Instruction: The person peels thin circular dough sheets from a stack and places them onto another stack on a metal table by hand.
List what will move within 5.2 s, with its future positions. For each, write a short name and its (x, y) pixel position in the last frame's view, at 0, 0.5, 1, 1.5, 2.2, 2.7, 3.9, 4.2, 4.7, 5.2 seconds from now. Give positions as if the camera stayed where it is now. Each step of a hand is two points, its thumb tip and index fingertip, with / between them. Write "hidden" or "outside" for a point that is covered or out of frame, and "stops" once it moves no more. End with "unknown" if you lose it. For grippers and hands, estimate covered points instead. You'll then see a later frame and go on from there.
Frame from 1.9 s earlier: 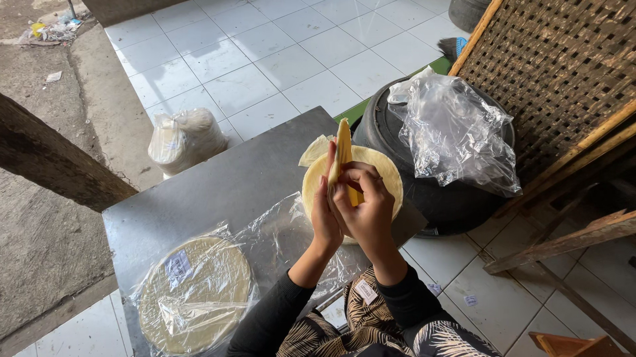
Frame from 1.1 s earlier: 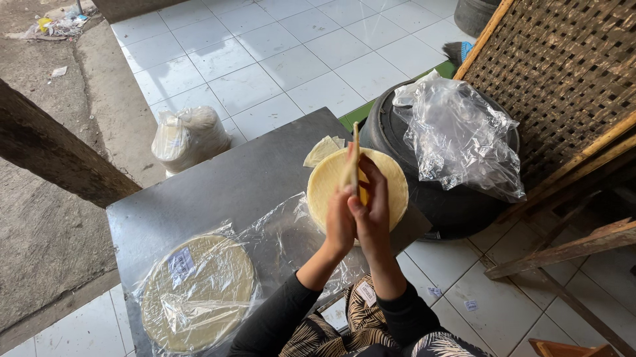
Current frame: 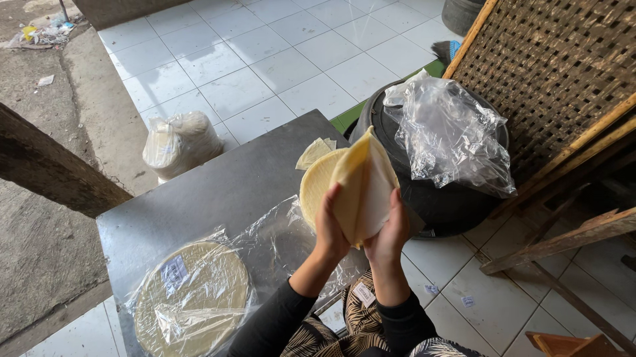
thin stack of round dough sheets: (351, 190) (303, 184) (252, 179) (237, 177) (241, 180) (263, 180) (270, 181) (272, 180) stops
round dough sheet: (379, 190) (369, 193) (377, 196) (386, 99) (349, 196) stops
left hand: (334, 187)/(352, 178) (263, 172)/(279, 167) (207, 181)/(215, 165) (194, 182)/(202, 163) (202, 182)/(211, 164) (220, 180)/(228, 166) (229, 178)/(237, 165) (228, 178)/(235, 166) (229, 180)/(235, 167) (232, 178)/(242, 164)
right hand: (400, 194)/(378, 177) (410, 182)/(393, 170) (424, 179)/(405, 168) (388, 128)/(374, 121) (332, 240)/(320, 216) (376, 187)/(371, 169) outside outside outside outside

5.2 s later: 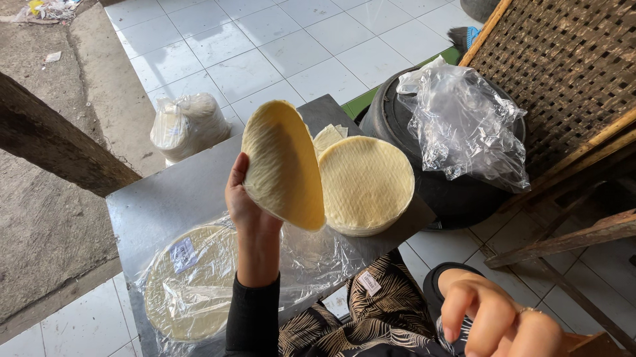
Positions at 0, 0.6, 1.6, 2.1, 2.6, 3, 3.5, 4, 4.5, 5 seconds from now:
thin stack of round dough sheets: (283, 167) (352, 173) (356, 176) (357, 178) (359, 176) (358, 180) (363, 179) (362, 178) (372, 181) (349, 186)
left hand: (239, 162)/(249, 148) (332, 167)/(358, 160) (357, 184)/(365, 149) (359, 188)/(368, 153) (360, 186)/(370, 153) (362, 190)/(372, 155) (359, 186)/(375, 167) (364, 186)/(378, 172) (392, 199)/(402, 168) (317, 168)/(342, 161)
right hand: outside (357, 189)/(364, 173) (370, 190)/(371, 186) (372, 191)/(373, 182) (375, 191)/(373, 186) (375, 193)/(375, 185) (378, 192)/(377, 185) (393, 193)/(384, 181) (413, 205)/(396, 187) (432, 182)/(409, 165)

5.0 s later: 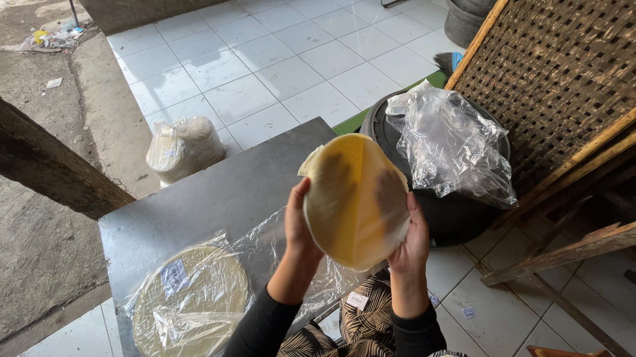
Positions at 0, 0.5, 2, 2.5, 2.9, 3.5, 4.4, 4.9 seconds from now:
thin stack of round dough sheets: (337, 200) (294, 190) (217, 188) (216, 189) (221, 188) (221, 189) (226, 187) (227, 189)
round dough sheet: (383, 203) (379, 202) (364, 148) (347, 202) (362, 147) (350, 196) stops
left hand: (305, 183)/(330, 177) (243, 184)/(250, 175) (170, 190)/(180, 171) (169, 192)/(177, 174) (175, 190)/(183, 173) (179, 193)/(184, 177) (184, 191)/(188, 173) (184, 191)/(188, 174)
right hand: (416, 196)/(393, 180) (425, 193)/(407, 180) (378, 101)/(355, 117) (340, 230)/(320, 221) (384, 102)/(362, 118) (340, 220)/(322, 201) (334, 248)/(316, 228) (365, 153)/(371, 150)

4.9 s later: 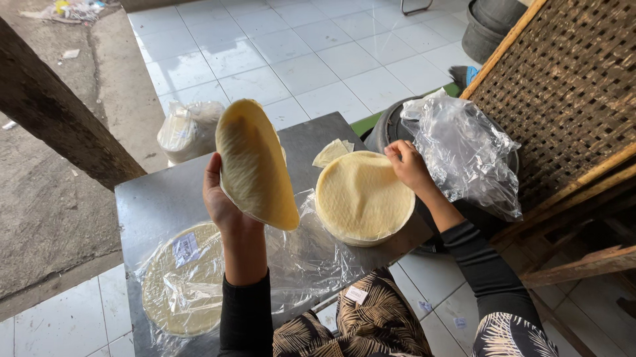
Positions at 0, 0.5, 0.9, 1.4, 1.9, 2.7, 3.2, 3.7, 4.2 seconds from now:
thin stack of round dough sheets: (255, 166) (256, 165) (258, 167) (262, 166) (274, 166) (363, 190) (362, 189) (358, 187) (338, 190)
round dough sheet: (366, 195) (365, 196) (366, 197) (366, 195) (380, 195) stops
left hand: (216, 163)/(221, 147) (218, 164)/(223, 149) (218, 163)/(225, 147) (221, 161)/(233, 145) (237, 156)/(253, 142) (363, 187)/(373, 158) (374, 196)/(382, 163) (365, 195)/(373, 180) (313, 166)/(326, 167)
right hand: (385, 151)/(390, 149) (387, 149)/(396, 157) (387, 155)/(395, 162) (382, 186)/(385, 182) (381, 173)/(387, 162) (383, 206)/(383, 174) (392, 208)/(377, 195) (398, 203)/(382, 189) (423, 185)/(405, 173)

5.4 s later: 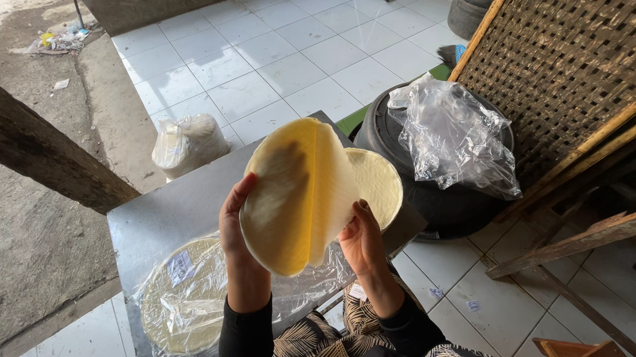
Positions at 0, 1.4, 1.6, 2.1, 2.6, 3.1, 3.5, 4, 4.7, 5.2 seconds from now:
thin stack of round dough sheets: (283, 196) (233, 187) (227, 184) (225, 185) (236, 183) (323, 185) (356, 184) (340, 190) (213, 177) (217, 179)
round dough sheet: (333, 191) (344, 116) (347, 187) (346, 192) (349, 190) (349, 190) (349, 190) (349, 190) (349, 190) hidden
round dough sheet: hidden hidden hidden hidden hidden hidden hidden (381, 190) (430, 116) (347, 183)
left hand: (248, 181)/(270, 175) (182, 186)/(190, 171) (184, 180)/(192, 168) (186, 179)/(193, 168) (199, 176)/(210, 164) (294, 166)/(315, 147) (361, 193)/(367, 158) (315, 178)/(334, 169) (175, 182)/(182, 161) (176, 179)/(186, 163)
right hand: (362, 212)/(360, 206) (353, 154)/(339, 133) (343, 223)/(325, 196) (344, 236)/(326, 207) (336, 195)/(329, 168) (343, 201)/(345, 169) (358, 226)/(370, 177) (406, 197)/(381, 179) (457, 110)/(436, 100) (342, 222)/(323, 201)

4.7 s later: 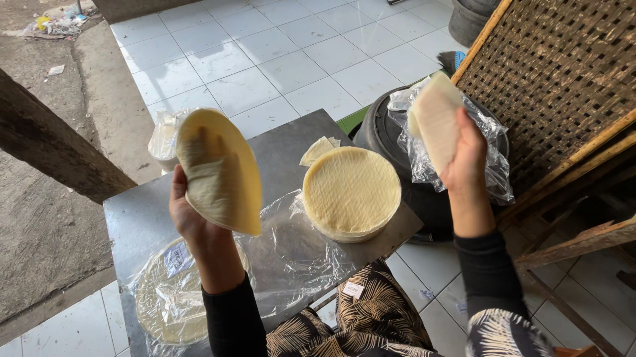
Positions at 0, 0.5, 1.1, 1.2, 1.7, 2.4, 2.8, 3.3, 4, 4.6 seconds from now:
thin stack of round dough sheets: (220, 173) (224, 174) (227, 175) (233, 174) (342, 183) (358, 178) (360, 179) stops
round dough sheet: (437, 121) (352, 183) (347, 194) stops
left hand: (182, 175)/(189, 155) (183, 173)/(194, 157) (185, 173)/(197, 154) (195, 169)/(206, 153) (316, 174)/(335, 162) (339, 188)/(348, 153) (343, 186)/(353, 151) (349, 192)/(353, 155) (355, 197)/(357, 157) (360, 198)/(363, 158)
right hand: (464, 116)/(443, 105) (344, 223)/(327, 200) (336, 237)/(320, 211) (337, 223)/(324, 194) (342, 199)/(346, 168) (356, 212)/(360, 197) (355, 209)/(355, 209) (358, 210)/(366, 200) (367, 206)/(364, 204) (369, 206)/(366, 203)

